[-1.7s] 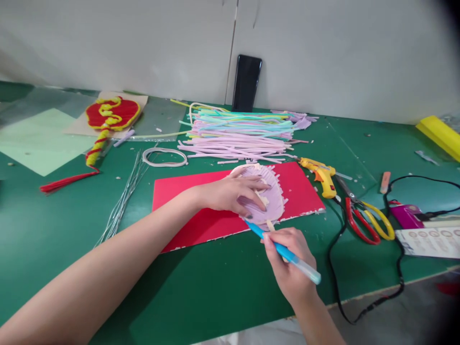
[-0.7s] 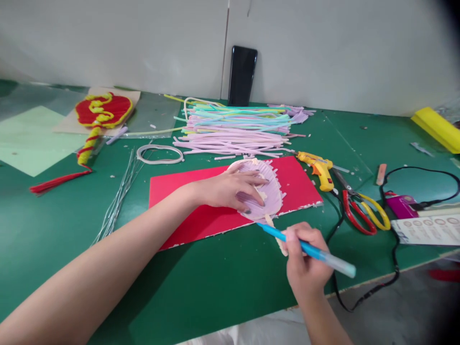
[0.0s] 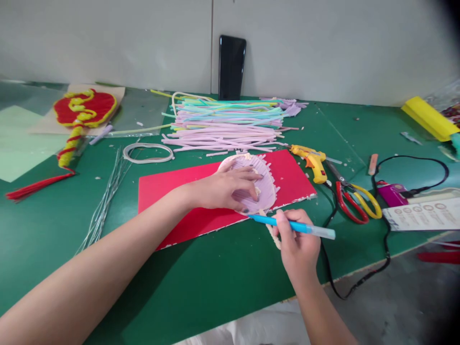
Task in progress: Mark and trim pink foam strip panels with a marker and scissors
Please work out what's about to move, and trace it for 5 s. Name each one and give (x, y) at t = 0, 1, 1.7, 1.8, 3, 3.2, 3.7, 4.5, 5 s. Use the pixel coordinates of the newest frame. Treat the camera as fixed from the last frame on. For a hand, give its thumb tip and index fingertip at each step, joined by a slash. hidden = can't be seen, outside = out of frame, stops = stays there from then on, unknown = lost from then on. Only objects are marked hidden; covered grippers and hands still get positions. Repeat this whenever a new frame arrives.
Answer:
blue marker: (290, 226) (293, 229) (292, 237) (297, 237) (296, 172) (278, 179) (278, 179) (284, 177) (295, 181)
pink fan with cream handle: (250, 185) (250, 185) (250, 185) (250, 185) (250, 185) (250, 185) (250, 185) (266, 186) (246, 187)
red rectangular board: (223, 196) (223, 196) (223, 196) (223, 196) (223, 196) (227, 196) (240, 203) (265, 231) (265, 231)
left hand: (247, 212)/(254, 203) (246, 212)/(254, 203) (246, 212)/(254, 204) (246, 212)/(254, 203) (196, 160)/(201, 156) (186, 177)/(185, 163) (193, 177)/(195, 164) (270, 223)/(273, 251) (238, 225)/(229, 248)
right hand: (278, 215)/(279, 228) (282, 215)/(284, 229) (276, 224)/(276, 235) (279, 222)/(280, 233) (306, 179)/(288, 168) (301, 182)/(284, 160) (295, 193)/(289, 183) (278, 186)/(282, 192) (279, 187)/(283, 193)

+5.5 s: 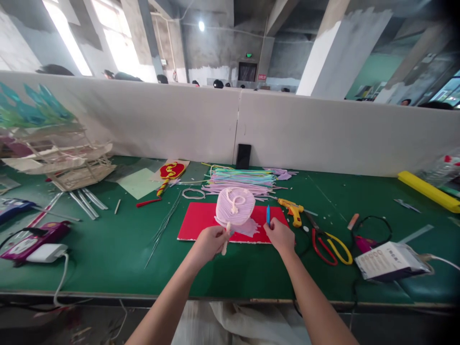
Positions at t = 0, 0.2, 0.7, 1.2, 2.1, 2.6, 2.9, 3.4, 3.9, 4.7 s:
pink fan with cream handle: (235, 206) (235, 202) (238, 209) (206, 184) (195, 189) stops
pink strip panel with ragged edges: (242, 225) (242, 225) (239, 230) (230, 232) (231, 231) stops
red and yellow scissors: (325, 241) (325, 241) (325, 241) (325, 241) (325, 241) (325, 241) (325, 241) (325, 241) (320, 241) (303, 240)
left hand: (233, 232)/(223, 244) (234, 234)/(225, 245) (230, 237)/(224, 251) (202, 212)/(201, 224) (189, 203)/(188, 205) (207, 213)/(213, 216) (206, 213)/(214, 217) (206, 213)/(214, 217) (206, 213)/(214, 217) (221, 226)/(218, 220)
right hand: (267, 224)/(270, 230) (267, 224)/(271, 230) (252, 225)/(255, 218) (240, 234)/(240, 220) (240, 234)/(239, 220) (264, 221)/(259, 216) (261, 216)/(263, 218) (300, 213)/(296, 213) (322, 244)/(325, 241) (301, 244)/(309, 244)

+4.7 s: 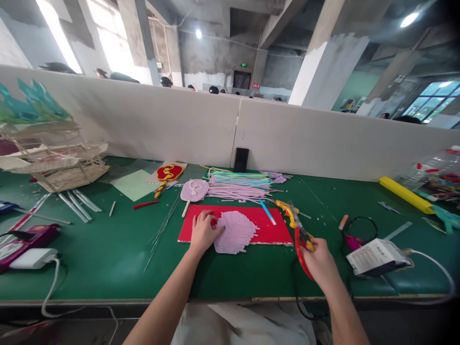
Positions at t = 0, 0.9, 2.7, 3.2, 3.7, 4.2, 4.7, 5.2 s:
pink strip panel with ragged edges: (234, 232) (233, 232) (226, 216) (223, 212) (227, 179) (225, 166) (233, 173) (234, 174)
red and yellow scissors: (301, 240) (258, 243) hidden (283, 203) (256, 185) (244, 193) (250, 189) (251, 186)
left hand: (221, 227)/(218, 222) (222, 222)/(218, 212) (215, 215)/(217, 211) (213, 211)/(215, 207) (216, 179)/(219, 175) (215, 168)/(216, 161) (222, 173)/(224, 166) (224, 173)/(225, 167)
right hand: (299, 244)/(306, 243) (251, 242)/(262, 243) unknown

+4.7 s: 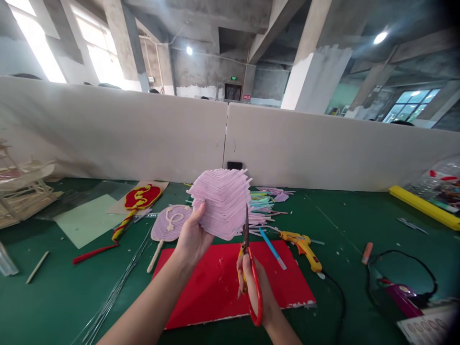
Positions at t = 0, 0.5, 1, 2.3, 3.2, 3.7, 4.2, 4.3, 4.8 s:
left hand: (206, 204)/(208, 192) (209, 204)/(211, 193) (211, 206)/(213, 196) (212, 207)/(212, 195) (214, 208)/(217, 197) stops
right hand: (244, 249)/(236, 266) (242, 252)/(239, 267) (245, 249)/(239, 266) (247, 251)/(240, 276) (251, 250)/(242, 269) (247, 252)/(244, 275) (252, 251)/(241, 269) (253, 251)/(239, 266) (255, 252)/(237, 260)

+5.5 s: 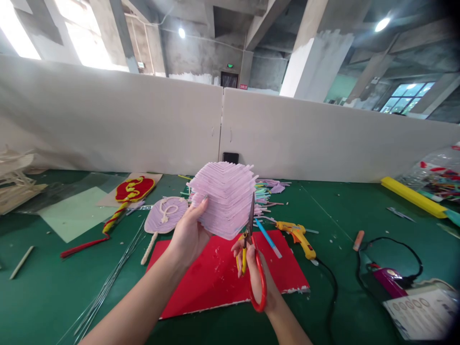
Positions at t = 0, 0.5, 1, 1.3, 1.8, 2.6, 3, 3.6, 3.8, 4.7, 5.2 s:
left hand: (209, 199)/(211, 187) (209, 201)/(211, 188) (209, 202)/(211, 189) (209, 202)/(210, 189) (209, 202)/(211, 190) (213, 203)/(215, 193) (214, 204)/(217, 194) (215, 204)/(217, 194) (215, 205)/(217, 193) stops
right hand: (249, 242)/(233, 250) (247, 241)/(236, 260) (247, 242)/(237, 265) (245, 243)/(236, 261) (244, 241)/(239, 264) (252, 241)/(238, 254) (254, 239)/(237, 250) (252, 240)/(236, 252) (253, 239)/(237, 253) (250, 240)/(238, 255) (249, 240)/(236, 252)

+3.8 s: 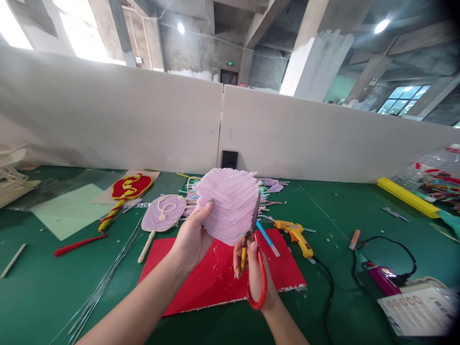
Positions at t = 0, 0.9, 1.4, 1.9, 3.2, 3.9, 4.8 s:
left hand: (214, 204)/(216, 192) (213, 203)/(214, 191) (212, 202)/(213, 190) (214, 205)/(216, 193) (209, 202)/(212, 191) (212, 204)/(215, 193) (222, 209)/(219, 200)

